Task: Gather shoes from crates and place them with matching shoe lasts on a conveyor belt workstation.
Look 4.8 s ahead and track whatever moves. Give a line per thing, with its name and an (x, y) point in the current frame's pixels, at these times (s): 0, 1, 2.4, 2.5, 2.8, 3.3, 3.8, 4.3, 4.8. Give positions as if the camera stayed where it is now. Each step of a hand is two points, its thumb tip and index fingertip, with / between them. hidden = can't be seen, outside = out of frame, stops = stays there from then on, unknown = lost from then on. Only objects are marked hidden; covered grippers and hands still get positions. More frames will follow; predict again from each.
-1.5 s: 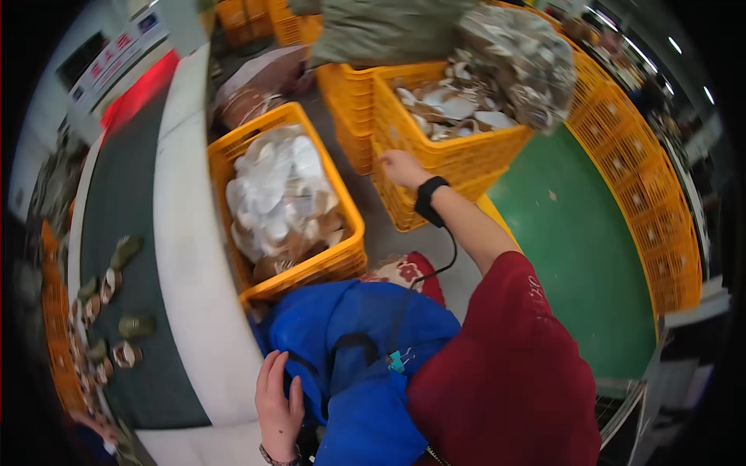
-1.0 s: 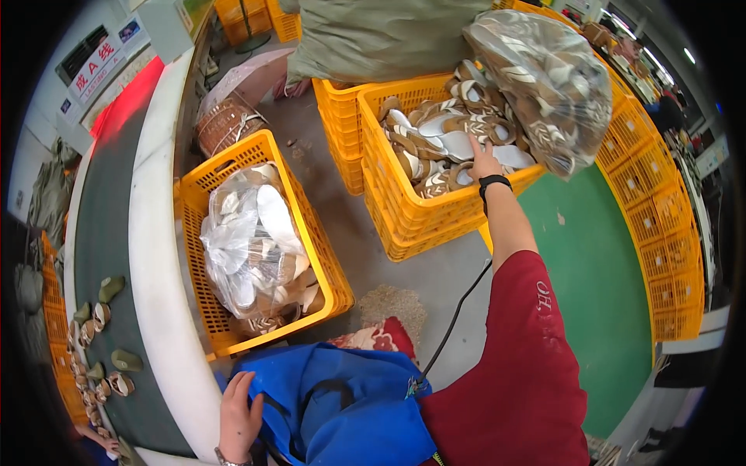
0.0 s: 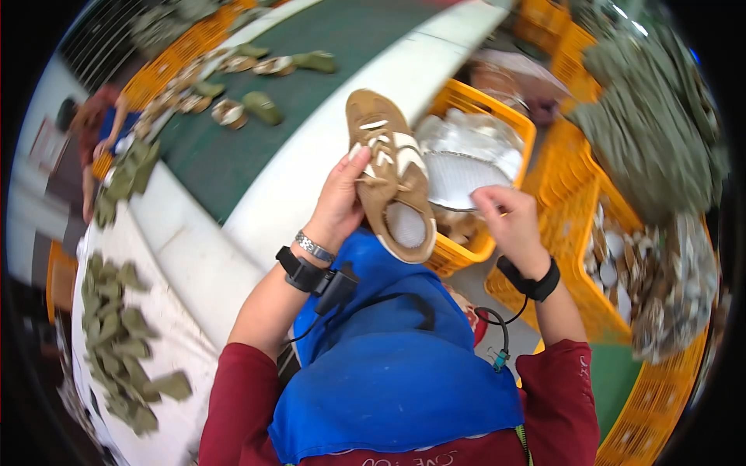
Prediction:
brown sneaker with white stripes: (390, 175) (230, 192) (223, 179) (224, 180) (213, 220) (237, 162) (211, 157) (182, 152) (203, 155)
brown sneaker with white stripes: (460, 181) hidden hidden hidden (267, 222) stops
green shoe last: (169, 386) (169, 386) (169, 386) (169, 386) (169, 386) (169, 386) (167, 381) (158, 290) (233, 136)
left hand: (367, 153)/(383, 149) (211, 194)/(235, 172) (222, 216)/(230, 202) (222, 218)/(231, 209) (224, 228)/(217, 210) (205, 311)/(189, 300) (182, 375)/(161, 386) (139, 303)/(147, 286) (225, 181)/(212, 167)
right hand: (476, 202)/(478, 200) (254, 204)/(238, 165) (260, 175)/(249, 162) (263, 173)/(252, 157) (251, 225)/(234, 209) (262, 169)/(260, 157) (234, 167)/(226, 160) (202, 217)/(208, 223) (246, 140)/(257, 133)

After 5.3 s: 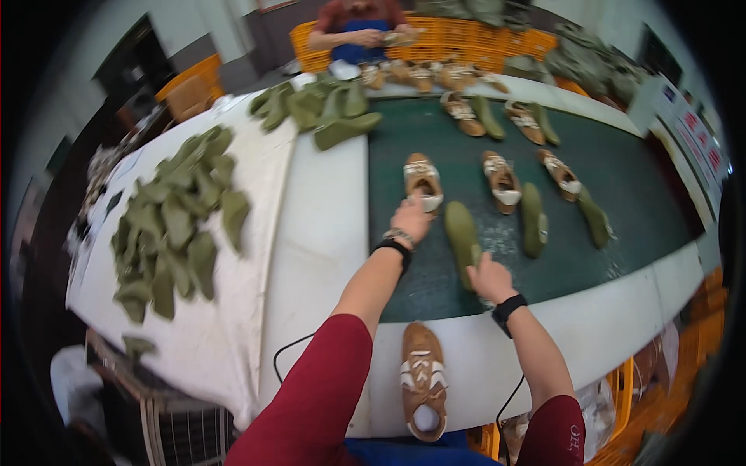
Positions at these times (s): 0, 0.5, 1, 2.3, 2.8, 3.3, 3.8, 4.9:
brown sneaker with white stripes: (423, 182) (446, 187) stops
brown sneaker with white stripes: (423, 380) (423, 380) (423, 380) (423, 380) (454, 360) (529, 366) (482, 381) (471, 429)
green shoe last: (464, 242) (490, 244) stops
green shoe last: hidden hidden hidden (316, 333) (302, 330) (387, 251) (409, 272) (409, 272)
left hand: (428, 214)/(418, 192) (336, 412)/(337, 387) (331, 391)/(326, 361) (308, 292)/(302, 266) (304, 351)/(299, 323) (393, 264)/(399, 248) (456, 379)/(465, 355) (443, 408)/(449, 380)
right hand: (471, 269)/(486, 264) (505, 350)/(503, 332) (521, 379)/(531, 366) (506, 393)/(519, 378) (443, 409)/(455, 401) (490, 398)/(503, 395) (434, 425)/(444, 419) (456, 424)/(462, 418)

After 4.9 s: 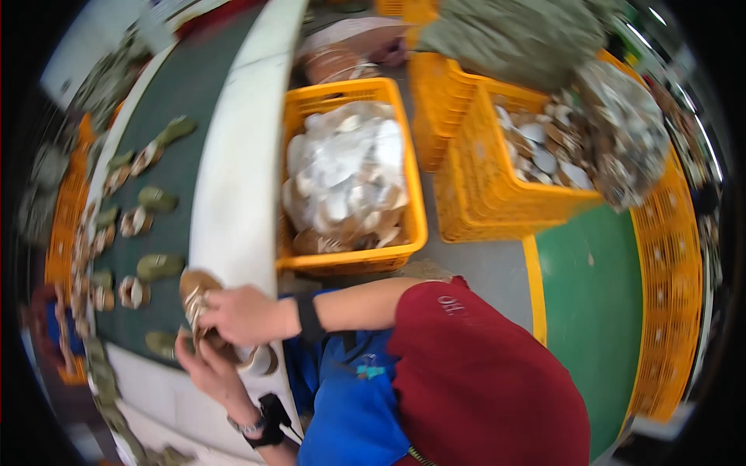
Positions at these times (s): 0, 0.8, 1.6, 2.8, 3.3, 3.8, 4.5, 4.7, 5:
brown sneaker with white stripes: (216, 320) (213, 323) (202, 327) (182, 356) (133, 340) (131, 317) stops
left hand: (200, 342)/(182, 333) (153, 383)/(138, 377) (215, 352)/(199, 336) (238, 412)/(214, 406) (292, 439)/(274, 439) (275, 408)/(257, 394) (335, 294)/(330, 270) (335, 292)/(327, 271) (334, 295)/(326, 275)
right hand: (220, 330)/(214, 325) (242, 317)/(238, 325) (214, 335)/(206, 333) (213, 345)/(200, 332) (145, 332)/(136, 329) (245, 217)/(239, 212) (504, 175)/(507, 140) (510, 168)/(517, 138) (515, 152)/(509, 141)

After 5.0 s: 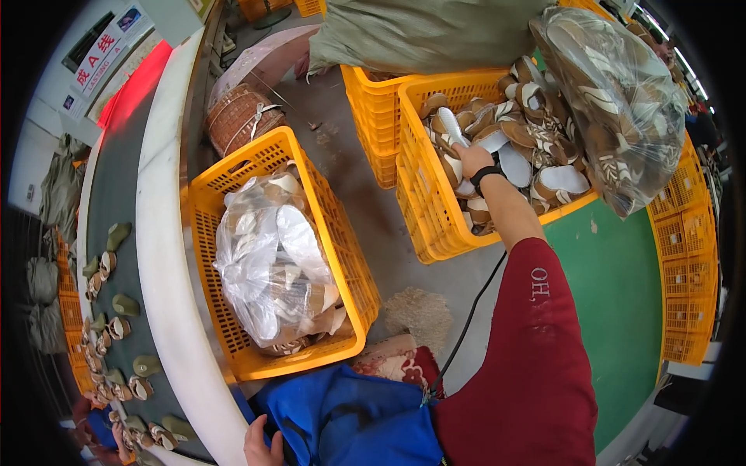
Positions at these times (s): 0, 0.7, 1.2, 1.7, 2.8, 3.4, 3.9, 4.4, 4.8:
brown sneaker with white stripes: hidden (503, 174) (236, 317) (165, 429) outside outside outside (214, 443) (209, 450)
brown sneaker with white stripes: hidden (527, 140) (269, 283) (190, 407) (202, 462) (196, 448) (205, 452) (200, 445) (196, 439)
brown sneaker with white stripes: hidden hidden (548, 158) (531, 148) (534, 147) (543, 169) (157, 465) outside outside
brown sneaker with white stripes: hidden hidden hidden hidden hidden (566, 118) (167, 372) (171, 336) (183, 338)
left hand: (278, 434)/(265, 417) (293, 393)/(275, 360) (250, 348)/(257, 324) (191, 440)/(185, 431) outside outside/(189, 465) outside/(210, 461) (220, 446)/(215, 435) (214, 449)/(200, 457)
right hand: (466, 161)/(455, 148) (531, 183)/(537, 154) (428, 252)/(408, 218) (531, 189)/(545, 141) (527, 179)/(552, 147) (563, 158)/(569, 148) (192, 371)/(182, 369) (179, 363)/(179, 345) (196, 351)/(179, 349)

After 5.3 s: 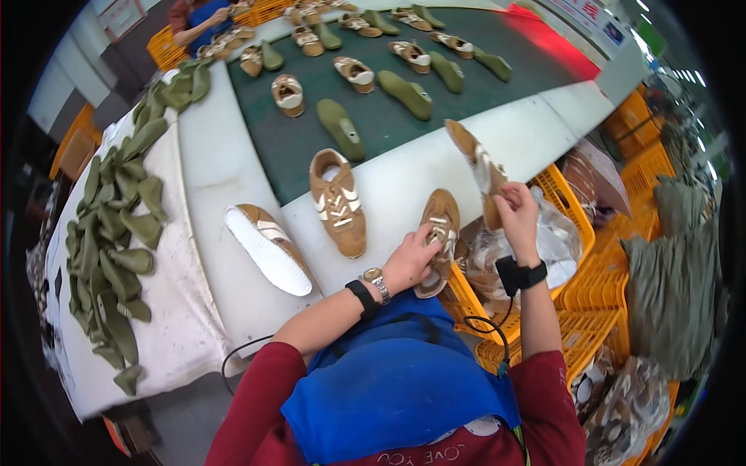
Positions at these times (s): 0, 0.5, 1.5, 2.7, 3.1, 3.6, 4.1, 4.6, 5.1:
brown sneaker with white stripes: (288, 94) (288, 94) (288, 94) (288, 94) (288, 94) (288, 94) (288, 94) (291, 95) (271, 100)
brown sneaker with white stripes: (436, 239) (360, 175) (185, 258) (238, 223) (258, 233) (404, 112) (395, 131) stops
brown sneaker with white stripes: (480, 170) (452, 176) (382, 192) stops
green shoe last: (152, 196) (152, 196) (152, 196) (152, 196) (152, 196) (152, 196) (152, 197) (165, 206) (215, 158)
left hand: (427, 262)/(436, 244) (399, 202)/(383, 170) (231, 256)/(223, 246) (244, 237)/(242, 211) (280, 240)/(275, 213) (202, 248)/(188, 224) (165, 211)/(146, 210) (160, 229)/(152, 227) (160, 183)/(146, 184)
right hand: (496, 197)/(501, 188) (409, 232)/(412, 219) (273, 246)/(241, 230) (294, 274)/(279, 248) (300, 293)/(292, 277) (425, 165)/(437, 153) (367, 97)/(368, 96) (304, 109)/(306, 105) (235, 164)/(232, 145)

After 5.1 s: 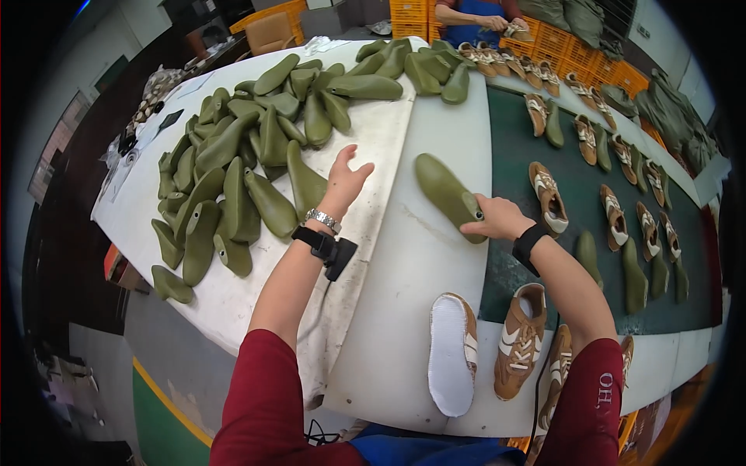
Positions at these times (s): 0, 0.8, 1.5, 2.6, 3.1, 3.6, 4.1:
green shoe last: (449, 196) (438, 133) stops
green shoe last: (305, 182) (356, 142) (351, 125) stops
green shoe last: (270, 204) (270, 204) (356, 176) (375, 138) stops
green shoe last: (240, 202) (240, 202) (240, 202) (335, 165) stops
green shoe last: (232, 249) (232, 249) (232, 249) (232, 249) (244, 240) (394, 282) (393, 278)
green shoe last: (200, 241) (200, 241) (200, 241) (200, 241) (200, 241) (217, 241) (338, 203)
left hand: (372, 166)/(352, 146) (406, 140)/(385, 119) (404, 211)/(386, 179) (386, 173)/(363, 152) (251, 255)/(236, 244) (219, 251)/(195, 230) (361, 210)/(370, 181)
right hand: (469, 228)/(476, 199) (463, 213)/(458, 193) (490, 247)/(482, 233) (486, 267)/(477, 252) (473, 273)/(463, 259) (381, 286)/(382, 266) (381, 294)/(379, 273)

